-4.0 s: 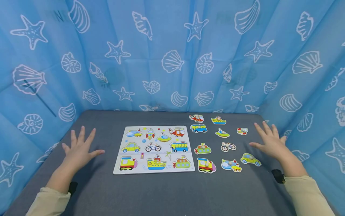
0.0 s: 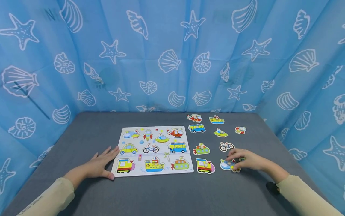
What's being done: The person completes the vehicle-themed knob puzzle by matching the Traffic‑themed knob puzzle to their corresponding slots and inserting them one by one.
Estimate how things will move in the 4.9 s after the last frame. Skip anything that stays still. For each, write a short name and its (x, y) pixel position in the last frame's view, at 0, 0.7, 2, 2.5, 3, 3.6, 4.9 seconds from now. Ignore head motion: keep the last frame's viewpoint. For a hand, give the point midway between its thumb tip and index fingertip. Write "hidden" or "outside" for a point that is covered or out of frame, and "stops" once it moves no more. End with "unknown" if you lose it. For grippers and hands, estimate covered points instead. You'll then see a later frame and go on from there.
blue and yellow airplane puzzle piece: (229, 166) (229, 166) (227, 158) (220, 152) (215, 149) (207, 145) (193, 141)
right hand: (233, 165) (231, 164) (229, 157) (222, 150) (217, 147) (210, 143) (195, 140)

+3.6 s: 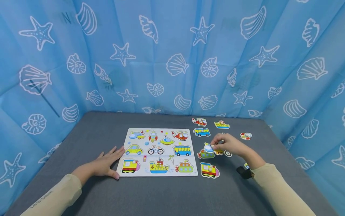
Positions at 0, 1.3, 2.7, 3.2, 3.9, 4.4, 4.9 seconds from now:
blue and yellow airplane puzzle piece: (212, 149) (198, 145) (179, 139) (172, 138) (164, 137) (157, 136) (151, 137)
right hand: (215, 147) (200, 143) (182, 137) (175, 136) (167, 135) (159, 134) (153, 135)

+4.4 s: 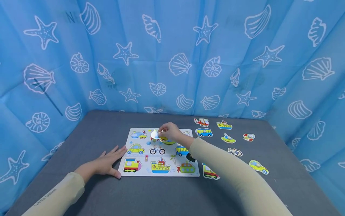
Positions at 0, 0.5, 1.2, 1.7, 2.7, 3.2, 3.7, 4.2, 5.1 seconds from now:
blue and yellow airplane puzzle piece: (158, 136) (153, 136) (146, 134) (142, 135) (137, 135) stops
right hand: (161, 134) (155, 134) (148, 131) (145, 131) (140, 133) (143, 132) (147, 131) (156, 130) (173, 130)

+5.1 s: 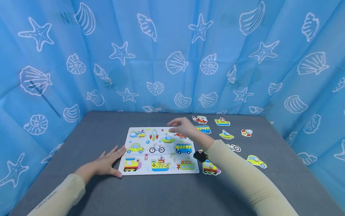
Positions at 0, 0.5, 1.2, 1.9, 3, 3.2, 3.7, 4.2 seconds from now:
right hand: (172, 128) (182, 128) (192, 129) (204, 126) (231, 122) (235, 121) (247, 124) (252, 127)

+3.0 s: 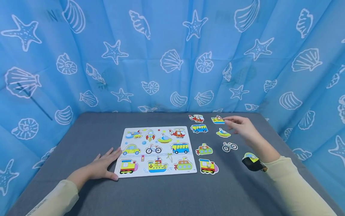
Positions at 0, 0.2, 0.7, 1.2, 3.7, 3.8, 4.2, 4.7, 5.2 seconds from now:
red-finned rocket puzzle piece: (243, 131) (243, 131) (243, 131) (243, 131) hidden (244, 131) (243, 127) (240, 125) (234, 127)
right hand: (227, 120) (231, 119) (244, 122) (248, 125) unknown

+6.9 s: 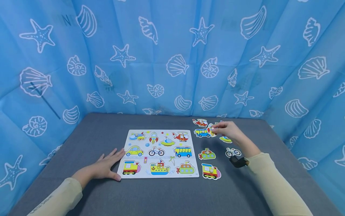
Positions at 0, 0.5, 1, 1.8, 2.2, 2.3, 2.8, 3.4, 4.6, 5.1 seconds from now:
red-finned rocket puzzle piece: (211, 130) (205, 130) (198, 131) (187, 132) (182, 134) (181, 134) (173, 134) (165, 137) (154, 140) (153, 140)
right hand: (215, 128) (208, 129) (201, 129) (191, 131) (185, 132) (184, 133) (176, 133) (167, 135) (155, 138) (155, 137)

